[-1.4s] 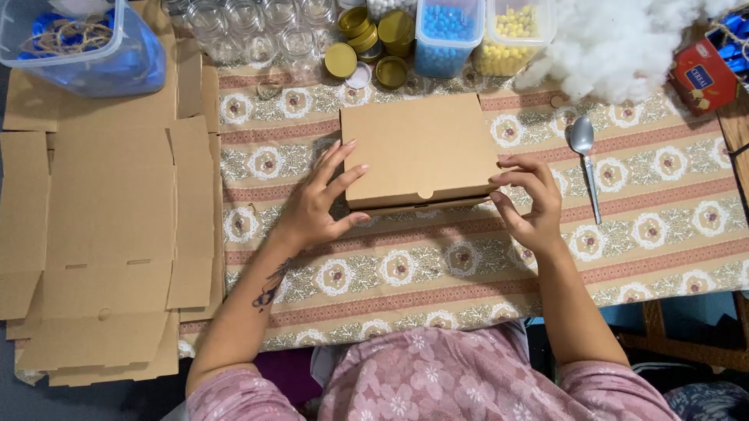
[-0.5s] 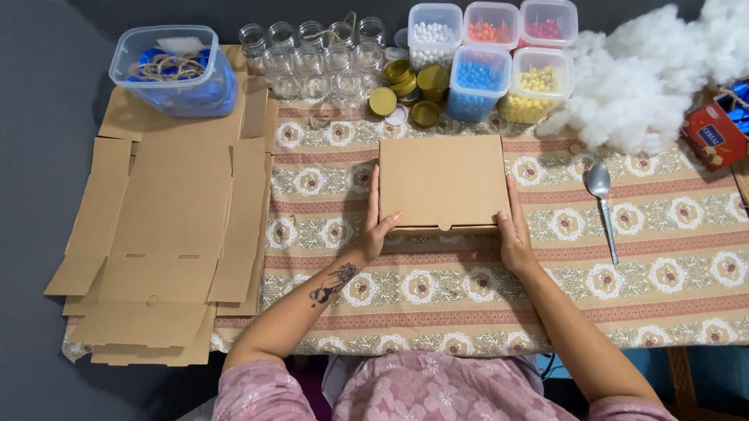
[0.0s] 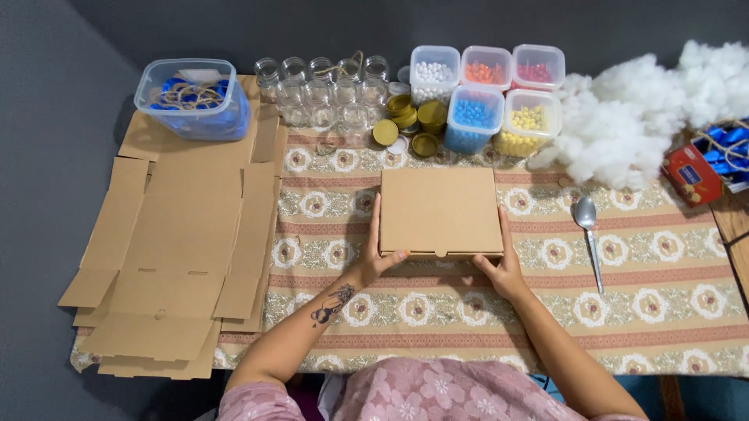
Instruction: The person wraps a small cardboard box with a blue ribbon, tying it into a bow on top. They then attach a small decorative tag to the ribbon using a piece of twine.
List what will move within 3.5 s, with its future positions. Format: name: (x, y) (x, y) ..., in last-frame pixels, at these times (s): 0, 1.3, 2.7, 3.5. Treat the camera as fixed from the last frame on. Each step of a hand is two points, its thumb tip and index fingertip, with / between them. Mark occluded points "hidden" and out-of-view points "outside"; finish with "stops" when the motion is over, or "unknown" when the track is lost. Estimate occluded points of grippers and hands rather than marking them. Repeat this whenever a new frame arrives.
blue satin ribbon: (191, 96) (191, 96) (246, 93) (235, 107)
clear plastic tub of ribbons and twine tags: (195, 101) (207, 108) (229, 119) (229, 119)
left hand: (408, 258)/(379, 196) (238, 122)/(246, 113) (221, 71)/(225, 59) (281, 107)/(282, 99)
right hand: (474, 255)/(504, 208) (477, 255)/(502, 204) (481, 254)/(504, 203) (319, 144)/(298, 77)

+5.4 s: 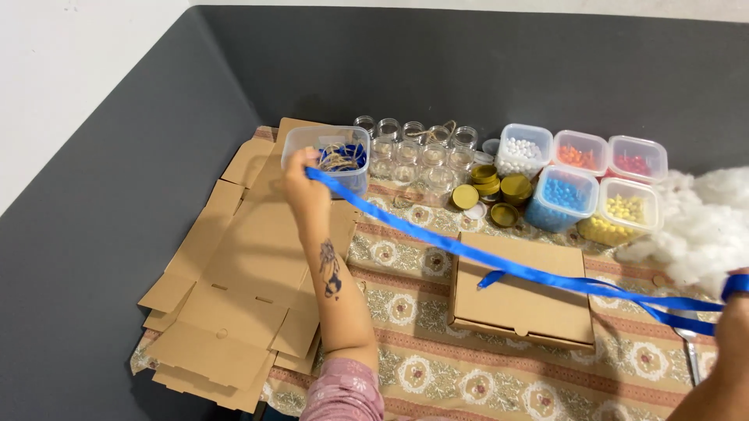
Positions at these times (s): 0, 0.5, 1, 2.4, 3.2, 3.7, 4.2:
blue satin ribbon: (497, 263) (546, 307) (576, 305) (596, 326) (594, 329) (607, 321) (601, 297)
clear plastic tub of ribbons and twine tags: (330, 161) (330, 161) (331, 162) (323, 148) stops
left hand: (308, 171)/(320, 154) (538, 279)/(548, 270) (358, 186)/(342, 169) (503, 249)/(517, 252) (488, 258)/(483, 269) (511, 282)/(508, 296) (527, 360)/(516, 339)
right hand: (740, 282)/(735, 277) (526, 317)/(554, 255) (628, 325)/(619, 316) (650, 365)/(664, 313) (614, 337)/(612, 331) (594, 340)/(589, 324) (595, 280)/(583, 268)

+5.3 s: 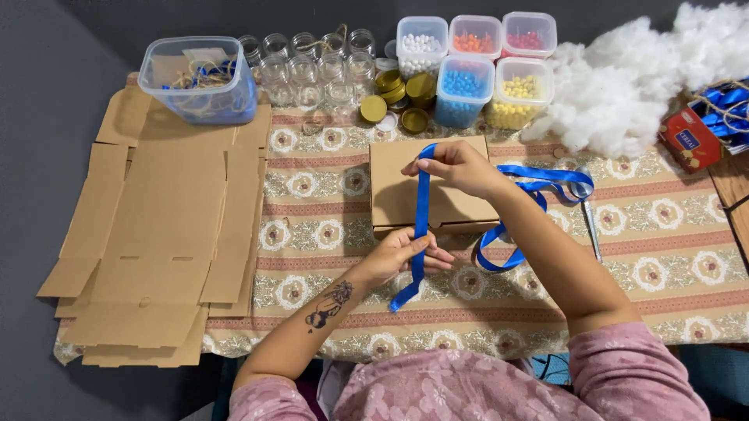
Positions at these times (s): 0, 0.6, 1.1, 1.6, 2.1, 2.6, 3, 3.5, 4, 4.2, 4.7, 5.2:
small closed cardboard box: (431, 187) (431, 187) (431, 187) (431, 187) (440, 196) (443, 203) (448, 204) (449, 199) (428, 172) (429, 172) (424, 169) (429, 181)
blue satin ribbon: (424, 193) (394, 190) (393, 186) (398, 181) (402, 183) (406, 173) (417, 170) (406, 188) (369, 172) (370, 173) (368, 175) (384, 192)
left hand: (431, 236)/(439, 246) (405, 230)/(423, 234) (402, 233)/(413, 242) (397, 240)/(386, 265) (407, 248)/(387, 191) (404, 252)/(403, 209) (404, 253)/(404, 220) (408, 249)/(399, 203) (379, 223)/(362, 180) (381, 225)/(361, 180) (385, 228)/(360, 183) (403, 243)/(378, 201)
right hand: (414, 166)/(408, 175) (379, 144)/(390, 148) (385, 137)/(394, 143) (394, 133)/(403, 135) (395, 141)/(404, 143) (402, 132)/(414, 124) (427, 117)/(421, 121) (451, 171)/(442, 172) (442, 167)/(442, 171) (437, 172)/(438, 172) (446, 207)/(453, 200) (437, 269)/(436, 259)

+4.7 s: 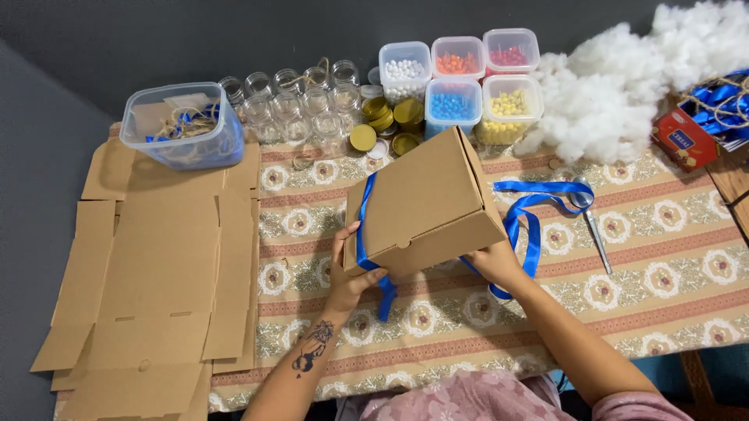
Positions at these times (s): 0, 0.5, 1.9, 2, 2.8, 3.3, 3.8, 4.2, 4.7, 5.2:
blue satin ribbon: (364, 216) (382, 231) (393, 218) (391, 214) (393, 213) (392, 211) (392, 229) (405, 209) (393, 203) (392, 197)
left hand: (387, 273)/(357, 226) (408, 283)/(377, 242) (406, 265)/(394, 226) (405, 266)/(403, 234) (401, 267)/(406, 244) (397, 266)/(403, 244) (391, 265)/(412, 248) (399, 264)/(408, 246) (395, 265)/(407, 245) (402, 273)/(408, 242)
right hand: (447, 240)/(454, 232) (445, 305)/(443, 294) (441, 324)/(437, 311) (440, 326)/(438, 308) (402, 327)/(407, 327) (412, 289)/(408, 288) (387, 226)/(381, 220) (413, 126)/(390, 96) (407, 184)/(407, 175) (388, 209)/(403, 203)

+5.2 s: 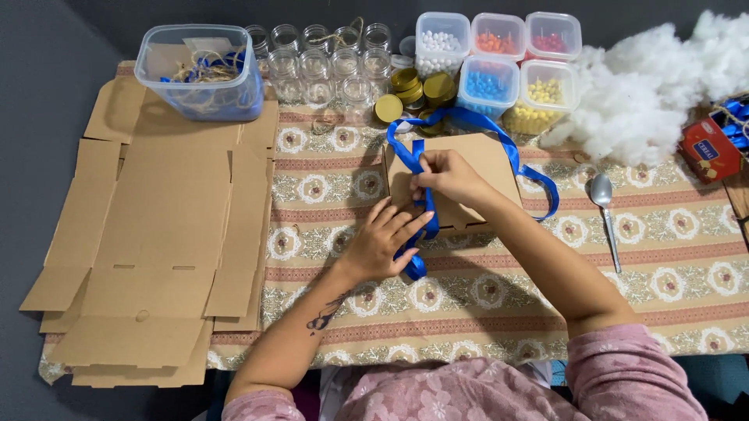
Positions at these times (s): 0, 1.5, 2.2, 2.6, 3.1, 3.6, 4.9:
blue satin ribbon: (419, 170) (424, 172) (422, 180) (419, 154) (418, 160) (408, 162) (417, 163)
left hand: (418, 248)/(431, 216) (429, 143)/(435, 138) (425, 144)/(426, 135) (392, 144)/(393, 134) (337, 170)/(339, 147) (192, 170)/(181, 154) (377, 169)/(369, 176)
right hand: (412, 182)/(428, 177) (420, 170)/(425, 172) (411, 173)/(417, 168) (461, 156)/(454, 156) (458, 161)/(424, 143) (457, 167)/(419, 161) (481, 140)/(476, 105)

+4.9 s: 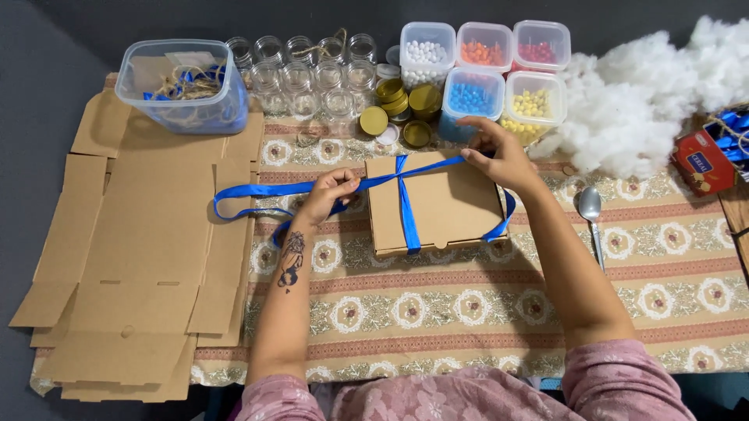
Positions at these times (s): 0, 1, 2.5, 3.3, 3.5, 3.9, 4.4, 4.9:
blue satin ribbon: (400, 175) (393, 179) (395, 189) (397, 193) (396, 193) (397, 198) (398, 192) (399, 192)
left hand: (360, 181)/(353, 188) (358, 187)/(351, 197) (364, 189)/(361, 194) (355, 197)/(362, 189) (355, 190)/(357, 184) (358, 197)/(358, 194) (355, 197)/(361, 197) (379, 188)/(364, 219)
right hand: (465, 153)/(459, 117) (477, 154)/(470, 139) (474, 163)/(461, 147) (478, 171)/(464, 151) (480, 171)/(466, 153) (481, 170)/(466, 153) (486, 168)/(471, 151) (487, 169)/(474, 151)

